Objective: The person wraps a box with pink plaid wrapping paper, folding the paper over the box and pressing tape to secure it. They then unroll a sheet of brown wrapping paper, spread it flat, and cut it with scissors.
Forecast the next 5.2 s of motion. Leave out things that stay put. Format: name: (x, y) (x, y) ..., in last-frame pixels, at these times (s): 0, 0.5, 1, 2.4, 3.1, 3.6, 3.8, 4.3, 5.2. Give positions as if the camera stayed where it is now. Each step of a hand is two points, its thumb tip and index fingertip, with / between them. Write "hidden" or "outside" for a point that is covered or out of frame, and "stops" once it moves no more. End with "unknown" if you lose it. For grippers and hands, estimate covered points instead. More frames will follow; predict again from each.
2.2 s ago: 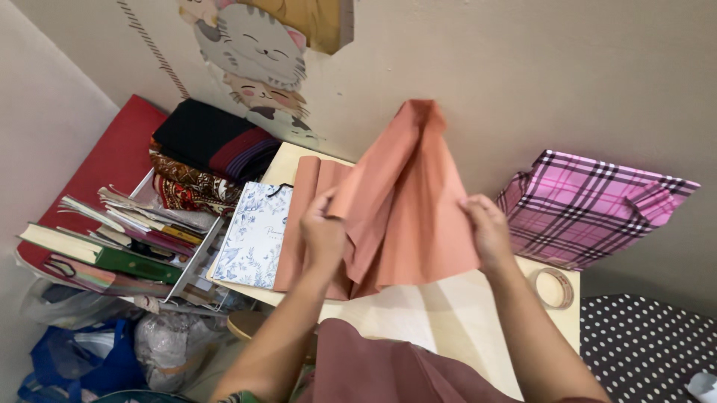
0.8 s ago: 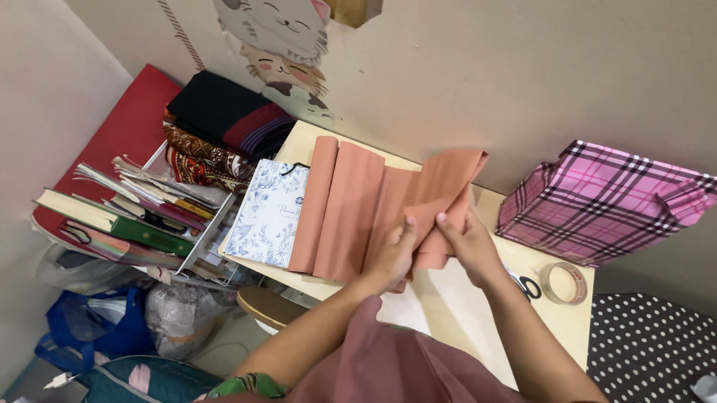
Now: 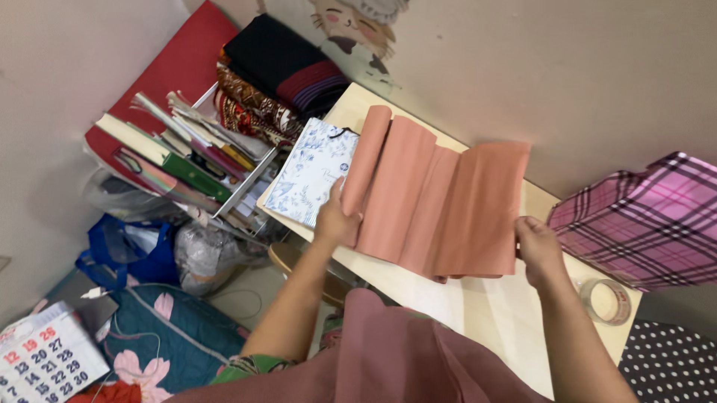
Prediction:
salmon-brown wrapping paper sheet: (435, 204) (426, 215) (423, 217) (407, 195) (410, 194) (418, 161) (407, 123) (384, 64) (404, 50)
left hand: (358, 218)/(338, 180) (334, 222)/(324, 195) (333, 238)/(328, 235) (442, 268)/(432, 208) (440, 240)/(431, 204) (350, 179)/(353, 179) (287, 107)/(288, 110) outside (377, 129)/(318, 86)
right hand: (517, 220)/(507, 227) (525, 238)/(527, 250) (516, 246)/(514, 259) (442, 254)/(448, 214) (441, 227)/(438, 226) (520, 170)/(511, 166) (560, 147)/(559, 136) (566, 123)/(686, 102) (409, 123)/(401, 107)

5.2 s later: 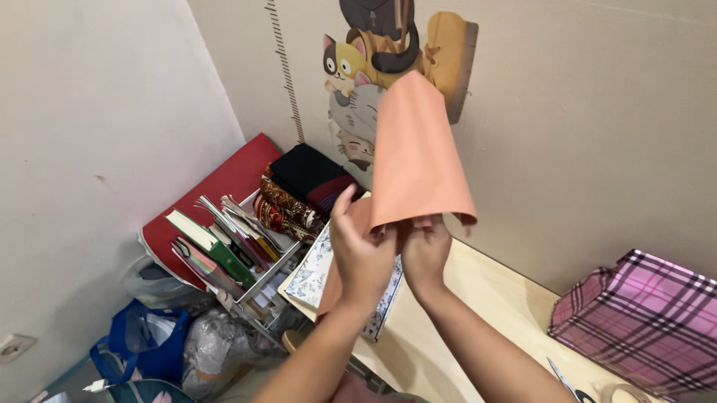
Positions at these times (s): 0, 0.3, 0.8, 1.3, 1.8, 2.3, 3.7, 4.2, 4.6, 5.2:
salmon-brown wrapping paper sheet: (412, 168) (419, 179) (396, 184) (397, 196) (391, 205) (349, 201) (406, 202) (419, 201) (430, 202) (430, 202)
left hand: (392, 220)/(351, 189) (346, 221)/(351, 199) (244, 145)/(233, 127) (267, 159)/(261, 145) (344, 238)/(340, 220) (386, 146)/(349, 108) (412, 279)/(426, 270) (529, 299)/(537, 286) (527, 275)/(530, 269) (508, 308)/(522, 295)
right hand: (418, 219)/(412, 207) (460, 202)/(457, 194) (600, 138)/(613, 115) (548, 117)/(590, 93) (466, 140)/(527, 115) (371, 290)/(418, 246) (534, 261)/(520, 227) (545, 254)/(549, 241) (569, 344)/(590, 310) (606, 321)/(609, 298)

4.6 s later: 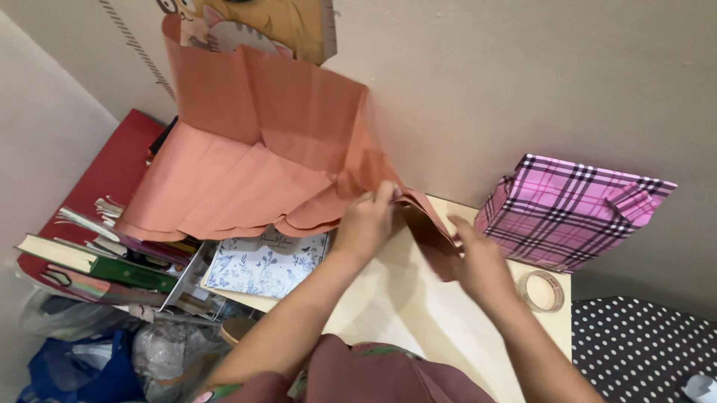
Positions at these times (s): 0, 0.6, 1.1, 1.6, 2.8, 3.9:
salmon-brown wrapping paper sheet: (286, 157) (282, 157) (287, 158) (297, 160) (305, 177) (357, 185)
left hand: (393, 202)/(394, 197) (385, 238)/(395, 222) (398, 214)/(405, 187) (391, 215)/(394, 185) (412, 241)/(413, 226) (381, 224)/(381, 194)
right hand: (444, 251)/(458, 215) (460, 224)/(461, 202) (403, 260)/(430, 221) (488, 233)/(477, 208) (486, 282)/(478, 283) (520, 227)/(573, 200)

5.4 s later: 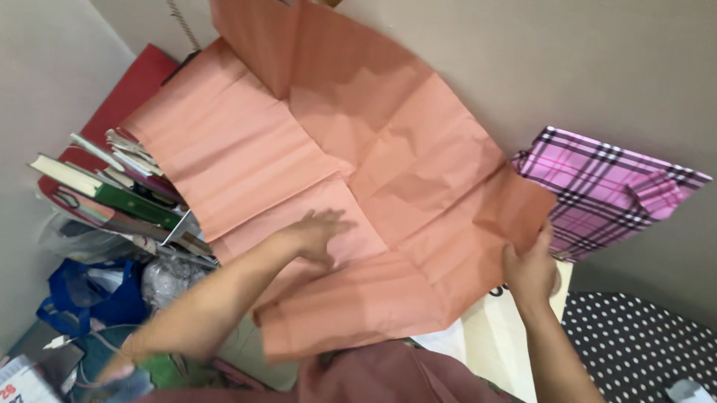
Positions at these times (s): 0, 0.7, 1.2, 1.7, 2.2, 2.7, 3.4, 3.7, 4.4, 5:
salmon-brown wrapping paper sheet: (336, 185) (345, 173) (346, 172) (360, 186) (351, 174) (335, 174) stops
black-handled scissors: (497, 290) hidden hidden hidden (622, 272) (431, 279) (428, 267) (433, 266) (430, 264) (424, 261)
left hand: (328, 259)/(349, 214) (411, 231)/(416, 192) (425, 312)/(430, 275) (430, 321)/(424, 307) (410, 350)/(433, 313) (391, 317)/(387, 304) (401, 305)/(394, 291) (404, 296)/(396, 285) (388, 269)/(381, 258) (386, 278)/(382, 267)
right hand: (509, 246)/(550, 220) (512, 273)/(532, 262) (507, 282)/(510, 279) (520, 282)/(520, 274) (616, 298)/(630, 291) (426, 285)/(421, 295) (424, 273)/(421, 282) (428, 271)/(425, 281) (425, 270)/(422, 280) (418, 268)/(417, 277)

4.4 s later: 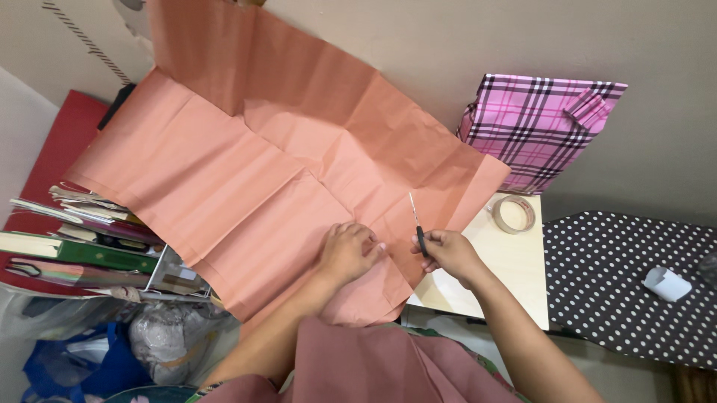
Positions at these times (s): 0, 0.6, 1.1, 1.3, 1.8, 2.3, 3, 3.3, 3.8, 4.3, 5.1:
salmon-brown wrapping paper sheet: (303, 174) (300, 174) (299, 173) (301, 172) (302, 176) (301, 184) (321, 193) (324, 196) (313, 207) (295, 253) (244, 221)
black-handled scissors: (419, 231) (413, 230) (422, 234) (436, 237) (443, 242) (442, 244) (452, 237) (452, 239) (433, 238) (358, 229) (162, 155)
left hand: (382, 248)/(372, 240) (382, 257)/(376, 248) (397, 273)/(390, 266) (387, 248)/(376, 248) (320, 198)/(315, 202) (353, 246)/(361, 240) (407, 276)/(400, 270) (405, 279)/(397, 268) (292, 243)/(283, 216) (178, 294)/(153, 297) (192, 301)/(120, 295)
right hand: (416, 239)/(416, 249) (410, 238)/(411, 248) (423, 246)/(436, 253) (435, 250)/(448, 256) (438, 251)/(450, 260) (440, 253)/(451, 261) (453, 249)/(466, 255) (453, 249)/(465, 255) (432, 250)/(448, 253) (363, 239)/(376, 231) (160, 177)/(167, 165)

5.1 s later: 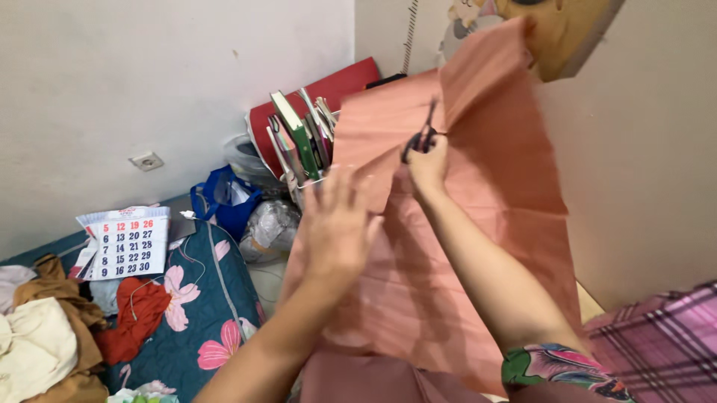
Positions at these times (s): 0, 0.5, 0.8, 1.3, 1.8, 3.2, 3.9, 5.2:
salmon-brown wrapping paper sheet: (437, 213) (440, 205) (422, 206) (389, 214) (382, 201) (370, 179) (369, 193) (368, 217)
black-handled scissors: (426, 132) (403, 126) (447, 171) (470, 147) (493, 123) (512, 125) (503, 180) (445, 338)
left hand: (376, 223)/(361, 180) (350, 147)/(339, 157) (314, 132)/(306, 140) (214, 145)/(201, 140) (174, 172)/(164, 166) (405, 211)/(418, 190) (422, 266)/(432, 236) (398, 376)/(398, 369)
right hand: (411, 143)/(422, 140) (396, 140)/(417, 125) (449, 188)/(459, 170) (479, 162)/(470, 160) (512, 90)/(477, 119) (505, 123)/(501, 141) (501, 184)/(496, 191) (442, 335)/(428, 342)

